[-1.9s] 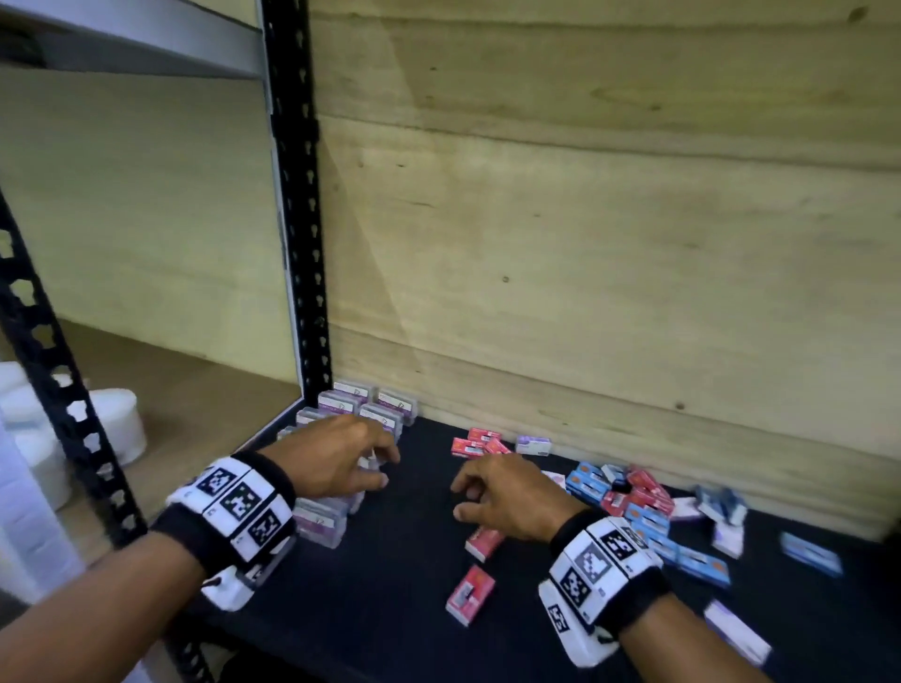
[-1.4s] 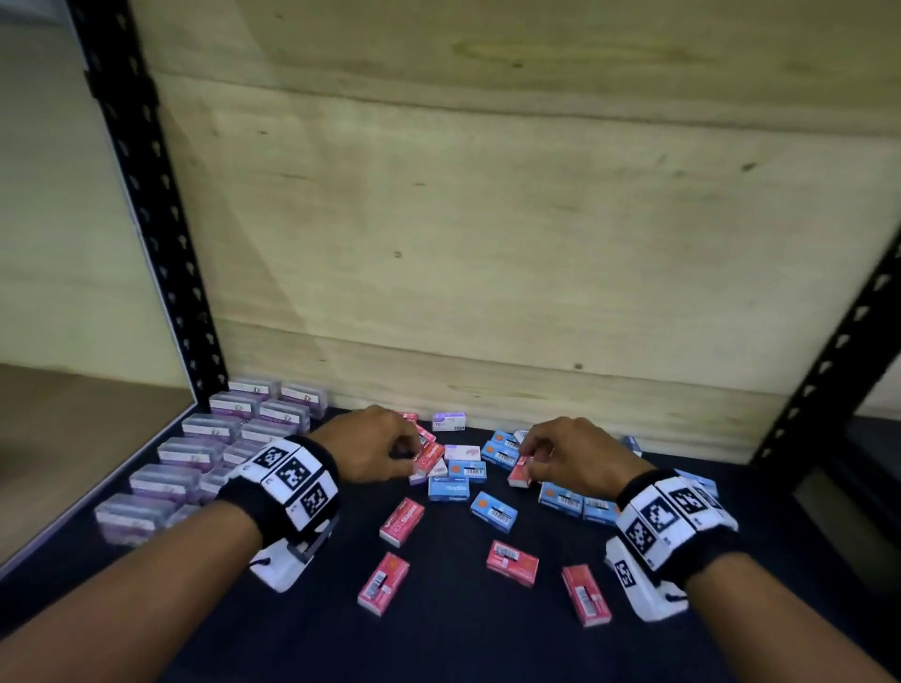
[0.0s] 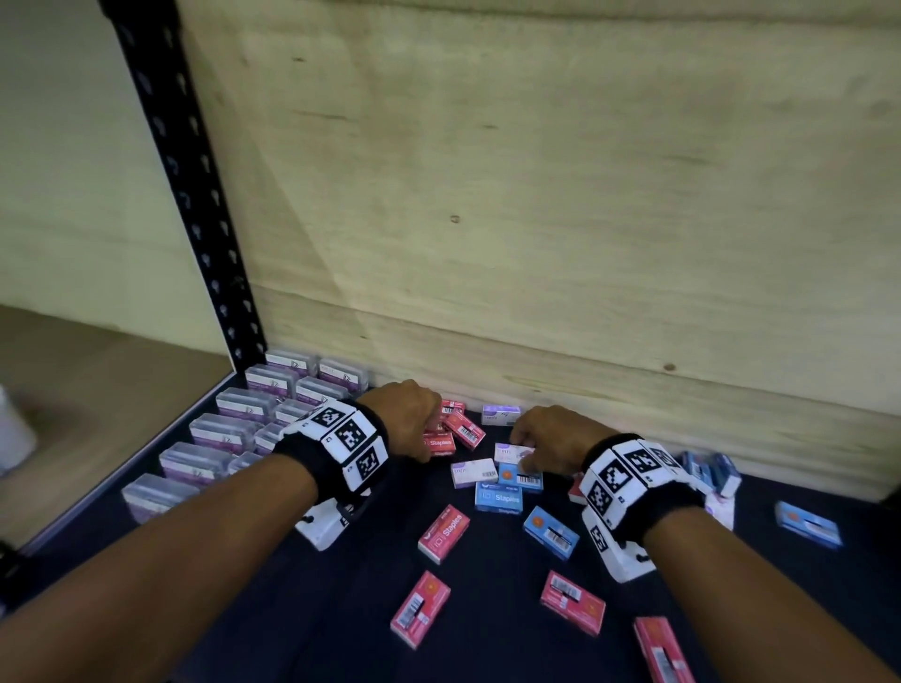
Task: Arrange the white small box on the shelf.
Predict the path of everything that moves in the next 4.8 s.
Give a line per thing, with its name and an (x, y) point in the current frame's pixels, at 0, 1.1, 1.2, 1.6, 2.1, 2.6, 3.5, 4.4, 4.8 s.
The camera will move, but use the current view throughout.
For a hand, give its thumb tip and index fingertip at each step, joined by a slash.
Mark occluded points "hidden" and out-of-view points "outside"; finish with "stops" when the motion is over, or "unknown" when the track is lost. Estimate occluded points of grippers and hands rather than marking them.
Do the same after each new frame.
small white and purple box: (474, 472) (481, 479) (477, 477) (579, 478) (797, 592) (824, 586) (816, 580) stops
small white and purple box: (512, 453) (517, 460) (523, 458) (652, 483) outside (898, 592) stops
small white and purple box: (730, 635) (730, 635) (730, 635) (730, 635) (730, 635) (730, 635) (730, 635) (744, 629) (796, 634)
left hand: (427, 457)/(430, 428) (469, 479)/(471, 466) (466, 475)/(468, 464) (564, 480)/(562, 463) (782, 583)/(770, 566) (802, 570)/(785, 552) (716, 498)/(701, 488) (733, 535)/(702, 493) (711, 535)/(697, 496)
right hand: (520, 464)/(514, 441) (525, 461)/(522, 450) (531, 460)/(528, 450) (661, 491)/(664, 477) outside outside (862, 554)/(877, 550) (770, 669)/(764, 628) (830, 666)/(817, 635)

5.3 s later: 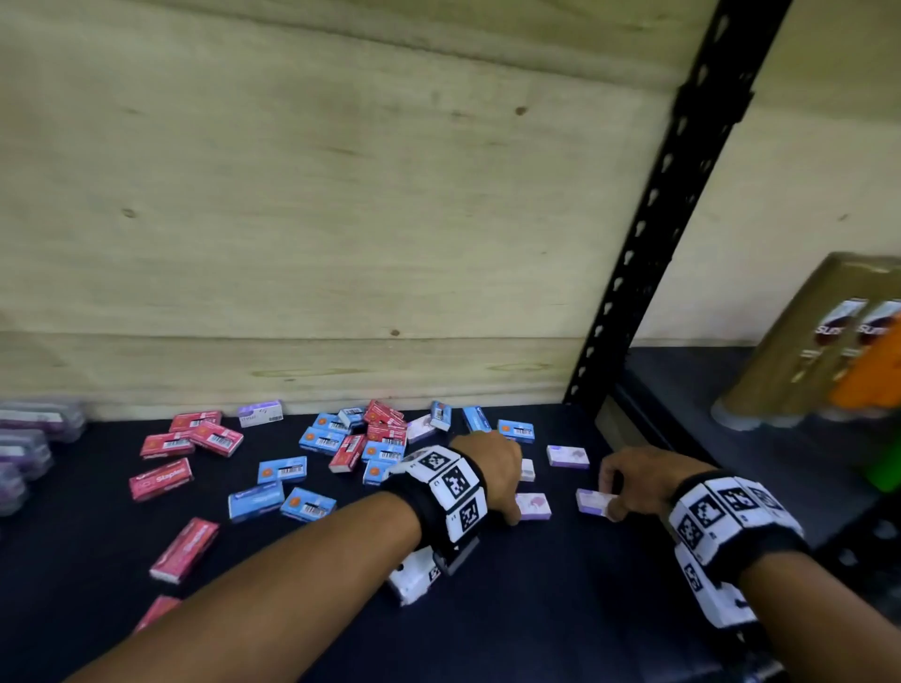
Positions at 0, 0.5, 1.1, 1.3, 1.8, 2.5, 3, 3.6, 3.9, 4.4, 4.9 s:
small white and purple box: (260, 413) (260, 413) (264, 413) (265, 413) (264, 415) (360, 436) (542, 560) (553, 555) (550, 556) (550, 556) hidden
small white and purple box: (420, 428) (420, 428) (419, 426) (419, 427) (420, 427) (462, 431) (620, 528) (613, 538) (619, 539) hidden hidden
left hand: (515, 520)/(497, 496) (524, 500)/(495, 481) (342, 417)/(333, 405) (276, 407)/(281, 391) (256, 412)/(249, 404) (349, 436)/(343, 423) (534, 562)/(526, 544) (546, 554)/(534, 535) (509, 528)/(493, 514) (214, 451)/(199, 444) (156, 440)/(158, 423)
right hand: (610, 515)/(604, 496) (595, 494)/(587, 470) (432, 432)/(418, 408) (422, 440)/(409, 417) (423, 442)/(409, 423) (465, 447)/(458, 426) (627, 543)/(614, 520) (618, 547)/(603, 515) (562, 500)/(560, 478) (352, 437)/(352, 431) (224, 458)/(241, 428)

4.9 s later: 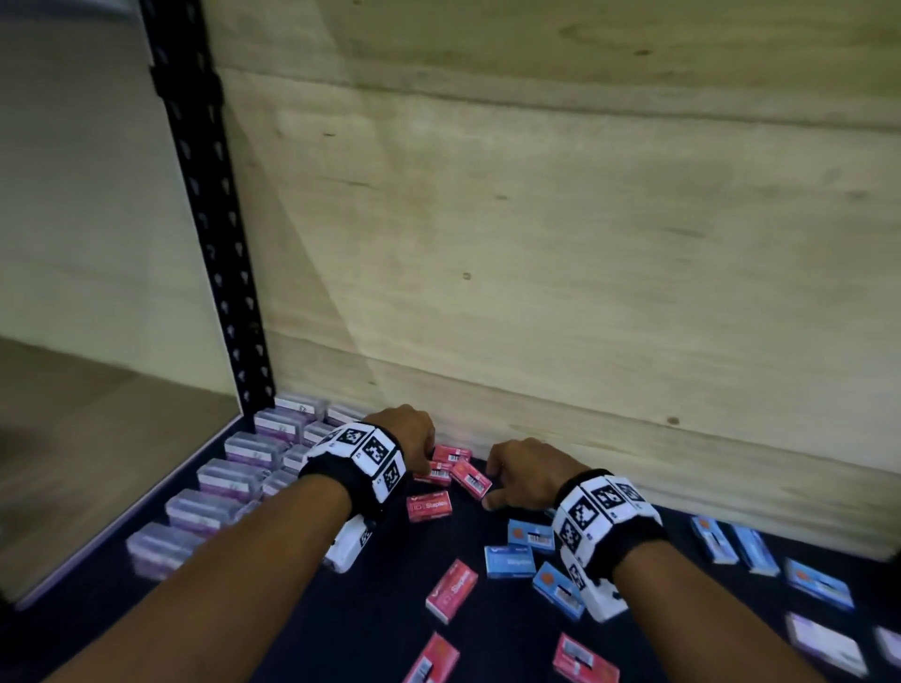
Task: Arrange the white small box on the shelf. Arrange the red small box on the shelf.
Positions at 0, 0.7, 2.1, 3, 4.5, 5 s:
small red staple box: (435, 476) (442, 493) (437, 509) (437, 509) (434, 512) (443, 500)
small red staple box: (472, 479) (488, 490) (504, 482) (498, 466) stops
small red staple box: (452, 590) (452, 590) (452, 590) (452, 590) (451, 591) (487, 509)
left hand: (428, 467)/(426, 449) (418, 505)/(417, 483) (439, 461)/(444, 453) (429, 445)/(438, 436) (424, 518)/(432, 504) (430, 500)/(439, 493)
right hand: (483, 504)/(493, 476) (506, 506)/(514, 482) (516, 481)/(517, 480) (518, 465)/(522, 448) (470, 600)/(445, 561) (501, 534)/(502, 501)

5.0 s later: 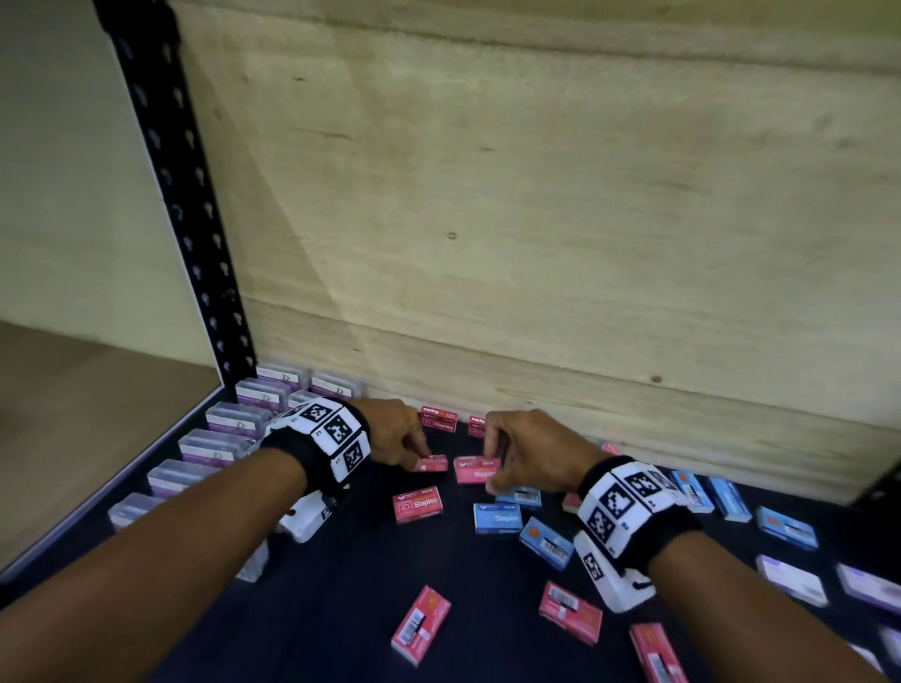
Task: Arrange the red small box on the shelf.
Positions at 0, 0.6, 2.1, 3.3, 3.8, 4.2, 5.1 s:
small red staple box: (432, 463) (438, 449) (437, 434) stops
small red staple box: (417, 504) (417, 504) (417, 505) (429, 466) (425, 461) stops
small red staple box: (476, 469) (496, 452) (477, 443) stops
small red staple box: (572, 501) (572, 501) (581, 497) (548, 462) (472, 463) (470, 460) (478, 469)
left hand: (419, 463)/(428, 456) (434, 440)/(427, 436) (434, 502)/(418, 476) (416, 472)/(431, 457) (412, 453)/(414, 442) (413, 450)/(417, 434) (415, 468)/(409, 436)
right hand: (489, 493)/(490, 461) (508, 463)/(504, 446) (594, 487)/(581, 471) (554, 457)/(554, 455) (484, 460)/(489, 461) (480, 459)/(486, 459) (550, 448)/(547, 438)

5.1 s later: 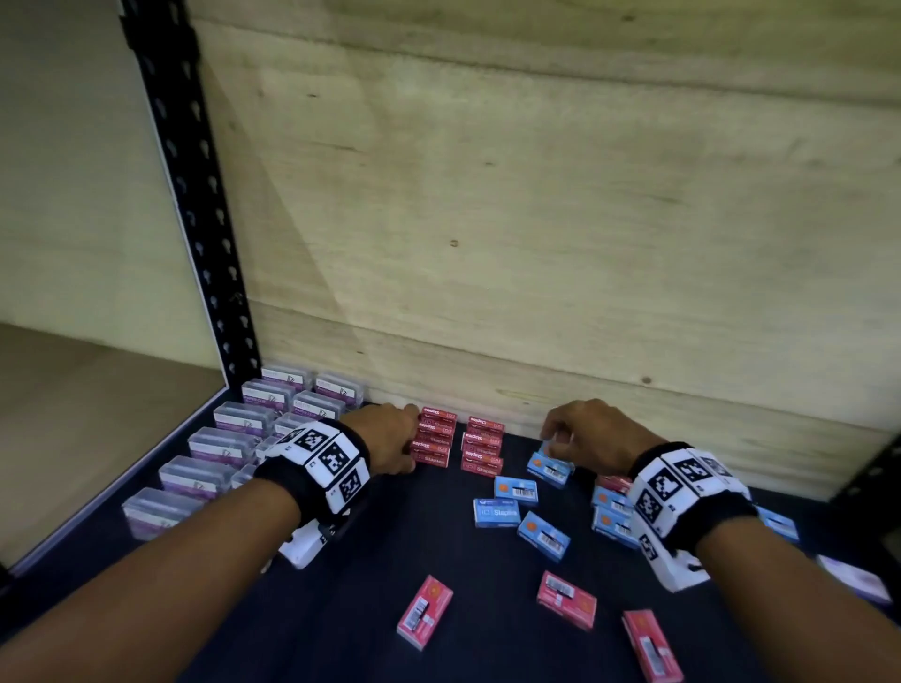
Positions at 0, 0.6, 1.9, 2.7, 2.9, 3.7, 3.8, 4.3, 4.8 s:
small red staple box: (424, 611) (424, 611) (417, 521) (404, 503) (408, 502) (412, 472) (417, 471) (408, 478) (420, 474)
small red staple box: hidden (608, 476) (492, 489) (457, 476) (456, 468) (472, 476) (466, 476) (450, 486) (461, 484)
left hand: (417, 465)/(411, 435) (450, 575)/(418, 548) (405, 526)/(406, 514) (402, 491)/(400, 494) (397, 509)/(399, 498) (416, 469)/(428, 449) (419, 466)/(421, 447) (399, 475)/(397, 463) (410, 471)/(412, 451)
right hand: (546, 446)/(543, 436) (611, 475)/(601, 455) (494, 463)/(482, 465) (468, 471)/(470, 467) (462, 468)/(475, 460) (484, 476)/(473, 459) (477, 478)/(464, 460) (463, 483)/(450, 468) (472, 482)/(463, 466)

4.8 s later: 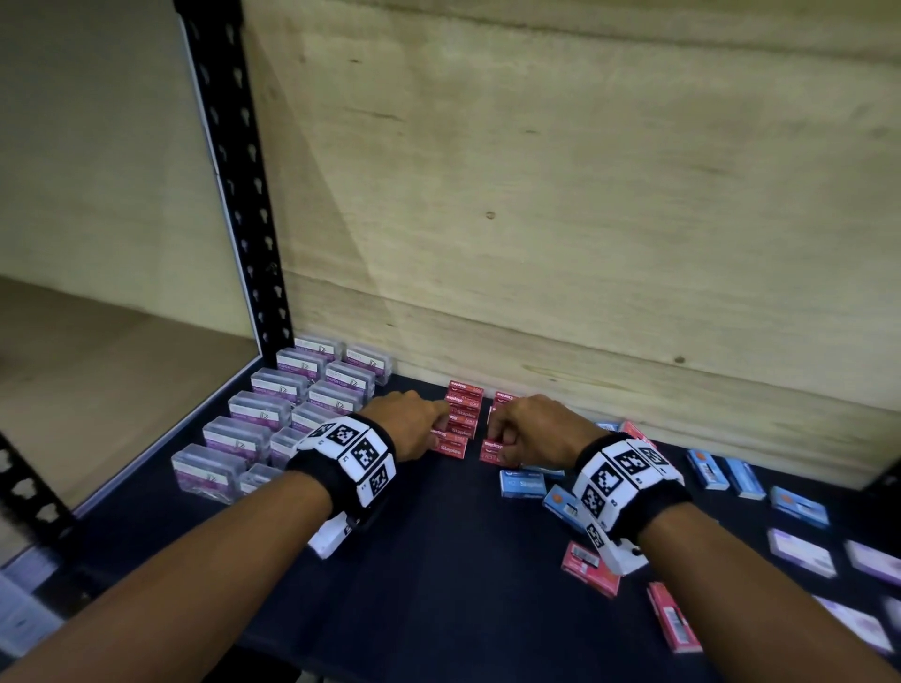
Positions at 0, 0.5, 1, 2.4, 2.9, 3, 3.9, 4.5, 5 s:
small red staple box: (590, 569) (590, 569) (590, 569) (590, 569) (596, 569) (591, 562) (458, 497) (464, 469) (441, 473)
small red staple box: hidden hidden hidden (647, 464) (642, 458) (643, 452) (547, 490) (526, 482) (508, 484)
small blue staple box: (522, 484) (524, 485) (521, 484) (605, 485) (605, 485) (605, 485) hidden hidden hidden
left hand: (439, 441)/(440, 422) (512, 478)/(504, 461) (511, 489)/(490, 465) (618, 536)/(599, 517) (585, 577)/(591, 554) (582, 567)/(584, 548) (461, 495)/(463, 481) (464, 464)/(491, 454) (432, 467)/(431, 452)
right hand: (500, 454)/(490, 438) (559, 467)/(556, 446) (555, 475)/(555, 458) (672, 468)/(679, 458) (659, 463)/(658, 454) (659, 454)/(658, 449) (574, 509)/(541, 489) (530, 489)/(520, 471) (516, 490)/(517, 470)

